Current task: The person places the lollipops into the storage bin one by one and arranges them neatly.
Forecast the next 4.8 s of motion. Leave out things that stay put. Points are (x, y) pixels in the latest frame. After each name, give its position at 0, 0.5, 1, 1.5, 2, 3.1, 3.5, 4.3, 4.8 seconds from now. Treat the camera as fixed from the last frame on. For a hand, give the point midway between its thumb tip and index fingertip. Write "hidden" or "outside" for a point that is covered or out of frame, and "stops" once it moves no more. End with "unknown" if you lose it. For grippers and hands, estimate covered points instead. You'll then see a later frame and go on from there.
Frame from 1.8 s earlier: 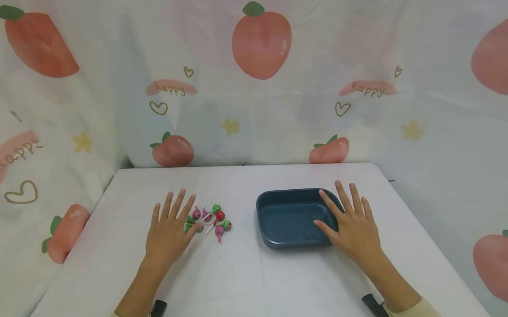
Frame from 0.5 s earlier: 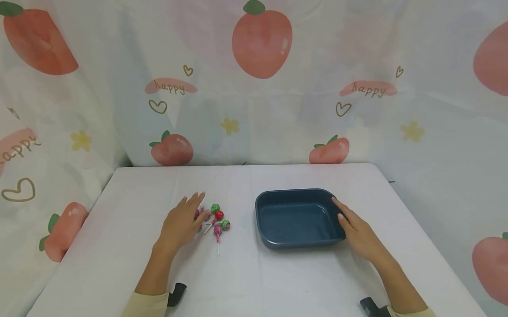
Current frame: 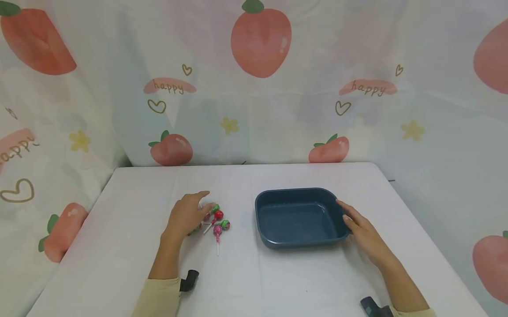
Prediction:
green lollipop: (216, 208) (216, 208) (216, 208) (215, 208) (215, 209) (232, 200) (241, 199) (270, 198) (288, 198)
left hand: (221, 200) (225, 202) (227, 206) (226, 207) (226, 210) (244, 201) (253, 198) (281, 200) (299, 199)

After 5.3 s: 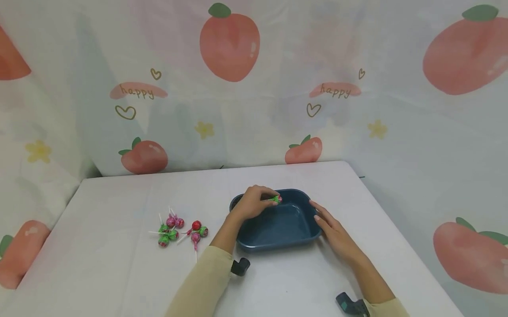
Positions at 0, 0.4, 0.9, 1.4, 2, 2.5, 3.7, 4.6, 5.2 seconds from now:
green lollipop: (275, 200) (284, 202) (287, 206) stops
left hand: (287, 199) (295, 203) (298, 205) (299, 205) (298, 206) (297, 205) (294, 204) (277, 211) (258, 206)

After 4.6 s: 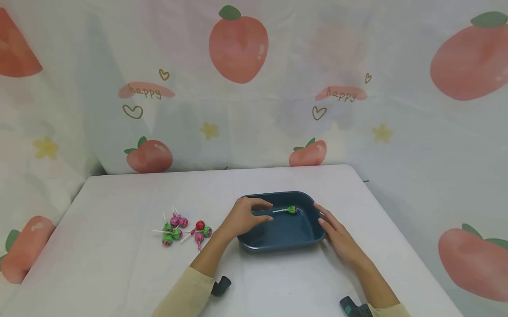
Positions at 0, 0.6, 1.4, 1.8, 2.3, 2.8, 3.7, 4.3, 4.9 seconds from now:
red lollipop: (199, 225) (199, 225) (199, 225) (199, 225) (199, 224) (200, 223) (201, 218) (203, 218) (205, 214)
left hand: (281, 213) (262, 208) (217, 214) (214, 220) (210, 222) (210, 223) (213, 220) (214, 219) (216, 216)

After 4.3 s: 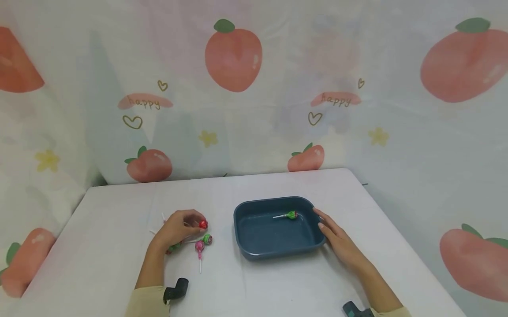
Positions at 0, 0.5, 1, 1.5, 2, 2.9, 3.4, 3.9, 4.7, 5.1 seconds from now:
red lollipop: (203, 225) (205, 221) (207, 217) (209, 214) (220, 214) (250, 209) (262, 212) (275, 213) (292, 222) (297, 222)
left hand: (214, 226) (216, 222) (219, 218) (220, 215) (232, 216) (262, 211) (273, 213) (286, 214) (303, 223) (308, 222)

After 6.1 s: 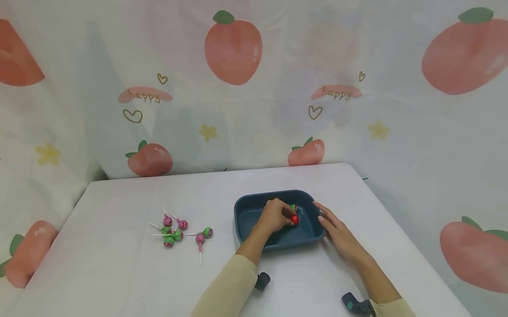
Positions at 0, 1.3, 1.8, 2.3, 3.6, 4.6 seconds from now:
left hand: (303, 219) (300, 213) (297, 209) (290, 213) (228, 209) (181, 215)

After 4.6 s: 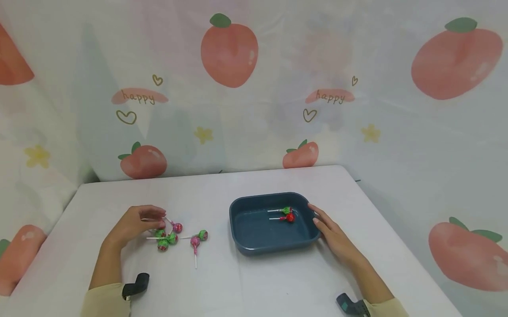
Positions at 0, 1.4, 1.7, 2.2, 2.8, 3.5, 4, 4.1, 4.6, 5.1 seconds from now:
pink lollipop: (160, 222) (160, 220) (164, 215) (176, 212) (192, 209) (222, 207) (243, 208) (247, 209) (258, 213) (275, 214)
left hand: (175, 218) (173, 222) (177, 216) (188, 213) (205, 211) (234, 208) (255, 210) (258, 210) (270, 215) (286, 216)

